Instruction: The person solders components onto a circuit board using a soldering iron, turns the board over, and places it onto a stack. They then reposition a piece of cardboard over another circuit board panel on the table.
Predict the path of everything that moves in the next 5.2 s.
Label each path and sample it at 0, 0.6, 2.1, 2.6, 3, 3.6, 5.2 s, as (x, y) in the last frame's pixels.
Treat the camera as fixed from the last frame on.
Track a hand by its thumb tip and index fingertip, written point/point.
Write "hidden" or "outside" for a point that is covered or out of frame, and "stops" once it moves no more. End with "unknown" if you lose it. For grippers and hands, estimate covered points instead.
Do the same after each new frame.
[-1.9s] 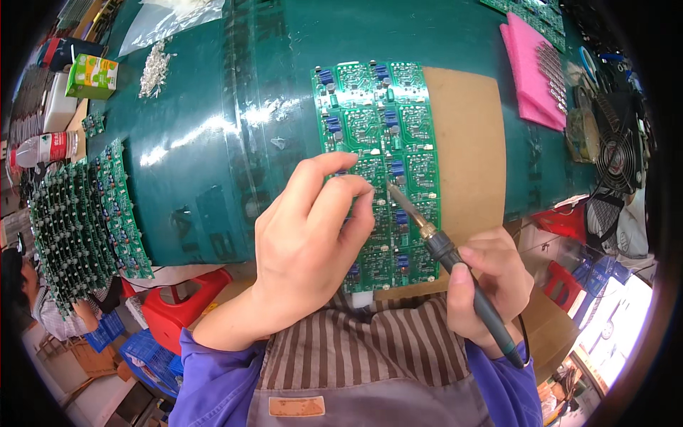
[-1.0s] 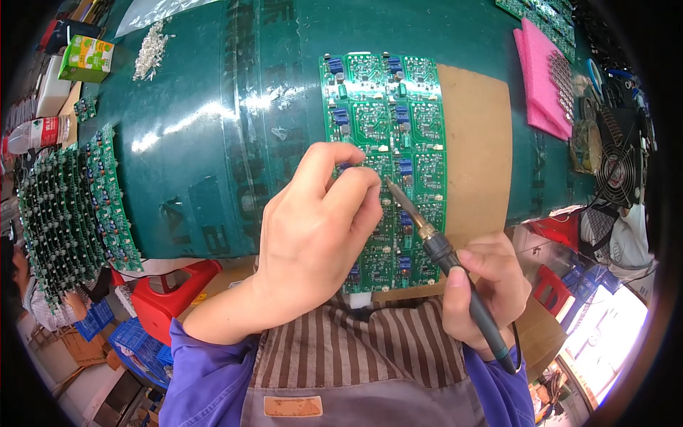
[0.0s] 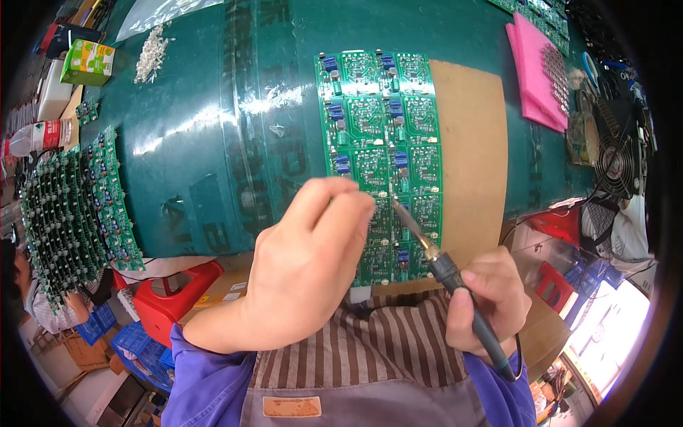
soldering iron: (452, 281) (443, 298) (440, 331) (437, 331) (433, 330) (533, 258) (552, 120)
green circuit board panel: (385, 160) (385, 160) (385, 160) (385, 160) (385, 160) (377, 164) (455, 213)
left hand: (358, 214)/(365, 200) (364, 234)/(372, 225) (362, 276)/(365, 271) (357, 272)/(363, 268) (360, 271)/(366, 265) (357, 272)/(364, 263) (373, 306)/(381, 279)
right hand: (452, 288)/(469, 276) (442, 300)/(455, 292) (441, 330)/(449, 327) (438, 328)/(448, 325) (433, 330)/(444, 326) (541, 258)/(548, 257) (485, 156)/(539, 117)

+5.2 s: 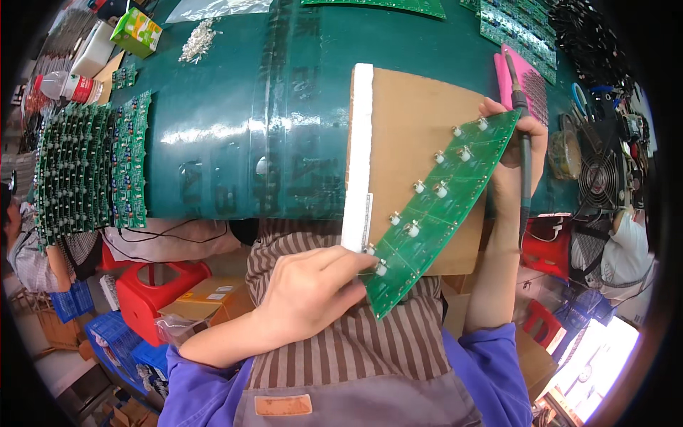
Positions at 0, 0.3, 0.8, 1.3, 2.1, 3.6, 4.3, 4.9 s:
soldering iron: (523, 123) (542, 145) (534, 153) (533, 154) (537, 152) (527, 151) (536, 162) (519, 168)
green circuit board panel: (440, 208) (434, 205) (427, 201) (428, 201) (443, 192) (422, 200) (436, 205) (168, 122)
brown cardboard sheet: (416, 165) (416, 165) (416, 165) (416, 165) (416, 165) (416, 165) (416, 165) (398, 178)
left hand: (360, 286)/(369, 253) (326, 247)/(340, 232) (316, 220)/(326, 207) (325, 219)/(321, 210) (339, 212)/(338, 184) (319, 220)/(327, 190) (324, 233)/(342, 195) (180, 217)/(184, 205)
right hand: (465, 156)/(512, 122) (504, 151)/(534, 142) (502, 152)/(527, 152) (505, 154)/(528, 151) (513, 150)/(531, 146) (492, 161)/(521, 154) (513, 155)/(522, 152) (504, 171)/(511, 166)

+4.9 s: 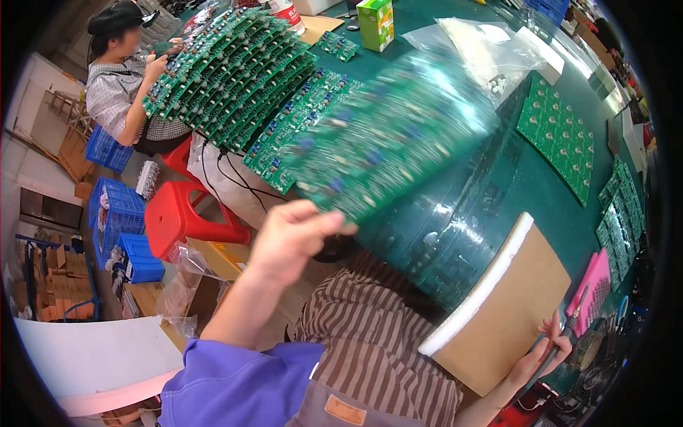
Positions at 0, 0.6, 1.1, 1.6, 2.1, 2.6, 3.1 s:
soldering iron: (557, 342) (539, 351) (527, 377) (627, 279) (614, 173) (600, 176) (606, 182)
green circuit board panel: (386, 137) (299, 129) (294, 120) stops
brown cardboard sheet: (502, 307) (505, 308) (517, 316) (564, 144) (562, 124) (553, 129) (554, 127)
left hand: (333, 217)/(340, 209) (258, 186)/(260, 199) (437, 397)/(490, 360) (573, 165)/(562, 146) (532, 101)/(508, 98) (523, 110)/(505, 102) (519, 107)/(504, 96)
right hand: (548, 338)/(553, 337) (499, 361)/(531, 352) (483, 405)/(516, 391) (614, 248)/(633, 249) (596, 164)/(608, 156) (582, 174)/(596, 164) (584, 178)/(600, 166)

